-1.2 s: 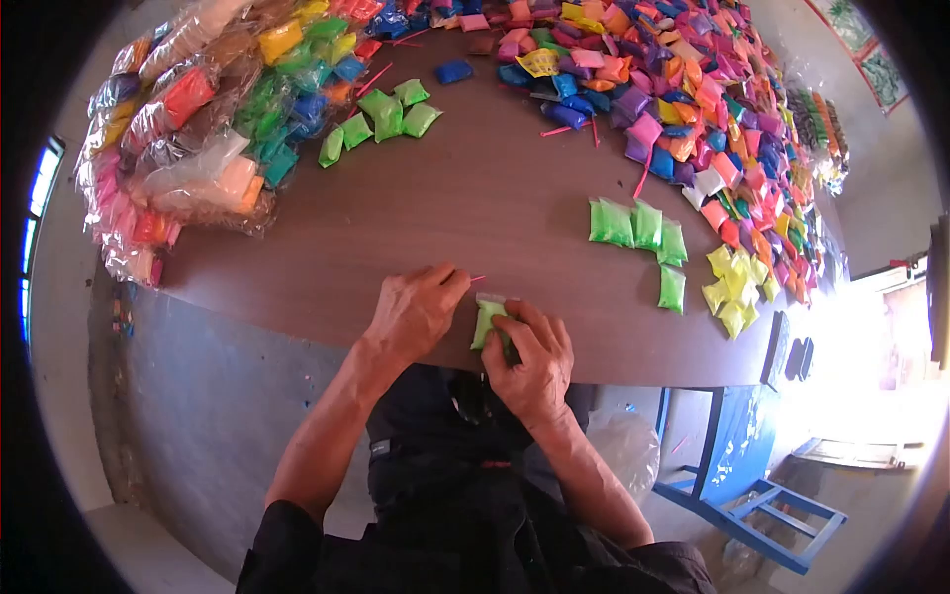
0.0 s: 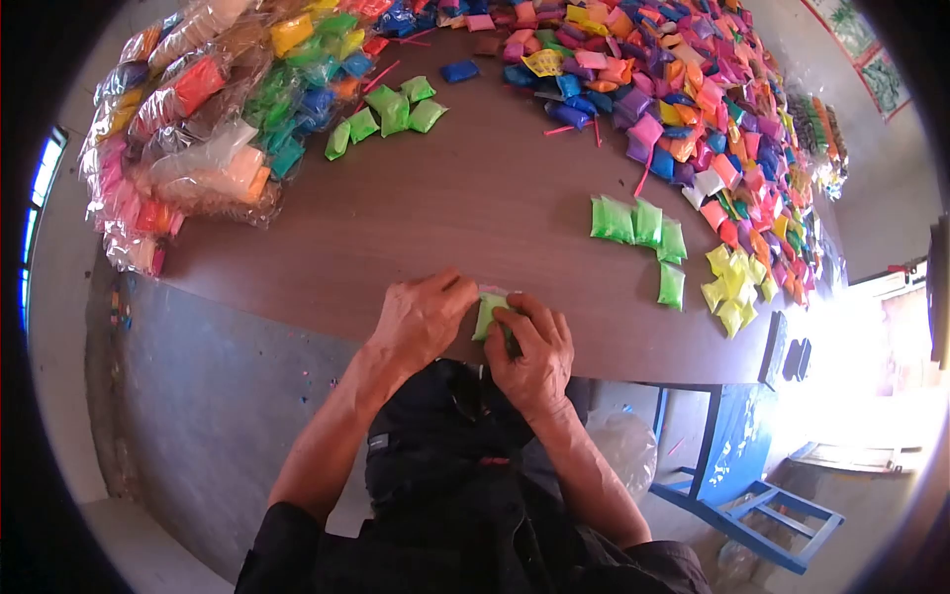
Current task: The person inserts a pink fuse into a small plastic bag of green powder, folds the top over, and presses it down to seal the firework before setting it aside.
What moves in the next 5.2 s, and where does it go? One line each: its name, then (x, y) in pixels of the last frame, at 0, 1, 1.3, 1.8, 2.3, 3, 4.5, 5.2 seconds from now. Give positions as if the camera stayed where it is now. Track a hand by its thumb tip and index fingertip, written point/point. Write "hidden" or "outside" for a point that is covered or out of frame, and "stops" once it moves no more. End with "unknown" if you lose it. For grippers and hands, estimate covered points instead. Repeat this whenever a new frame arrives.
thin pink fuse stick: hidden (465, 271) (446, 287) (468, 306) (464, 303) (460, 308) hidden (494, 311)
left hand: (459, 301)/(462, 300) (453, 280)/(445, 281) (433, 296)/(427, 296) (457, 316)/(449, 318) (455, 314)/(450, 322) (453, 319)/(444, 329) (482, 305)/(472, 311) (485, 321)/(477, 328)
right hand: (497, 329)/(501, 313) (497, 327)/(499, 311) (496, 334)/(505, 319) (491, 332)/(495, 311) (487, 332)/(494, 311) (486, 330)/(495, 311) (523, 314)/(524, 310) (523, 311)/(526, 307)

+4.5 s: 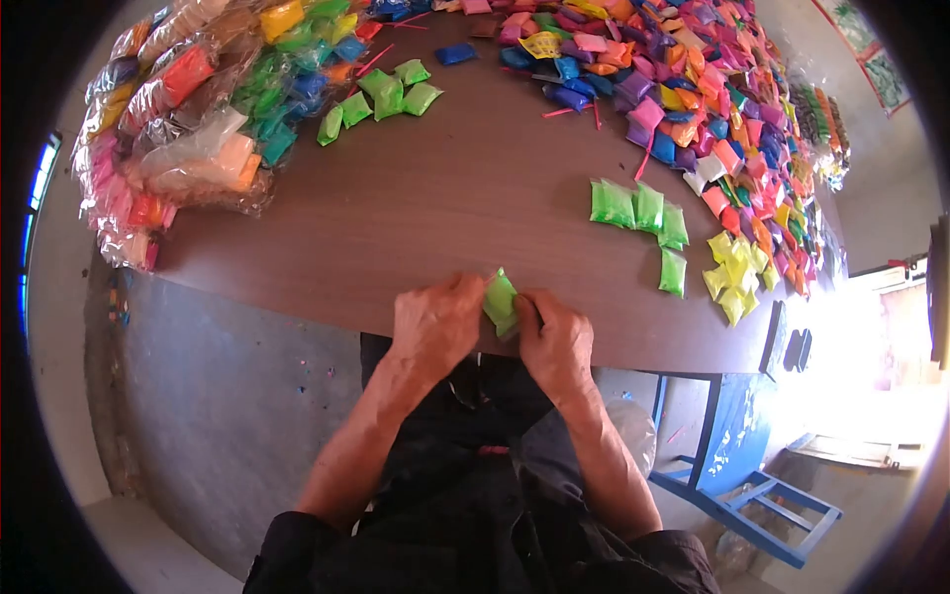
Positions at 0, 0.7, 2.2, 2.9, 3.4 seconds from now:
small green powder bag: (500, 301) (501, 301) (666, 326) (679, 274) (675, 270)
thin pink fuse stick: hidden (491, 297) (422, 266) stops
left hand: (479, 291)/(468, 297) (482, 307)/(474, 315) (414, 275)/(408, 281) stops
right hand: (521, 301)/(522, 296) (521, 297)/(524, 293) (692, 313)/(682, 322) (697, 268)/(693, 275) (692, 252)/(686, 258)

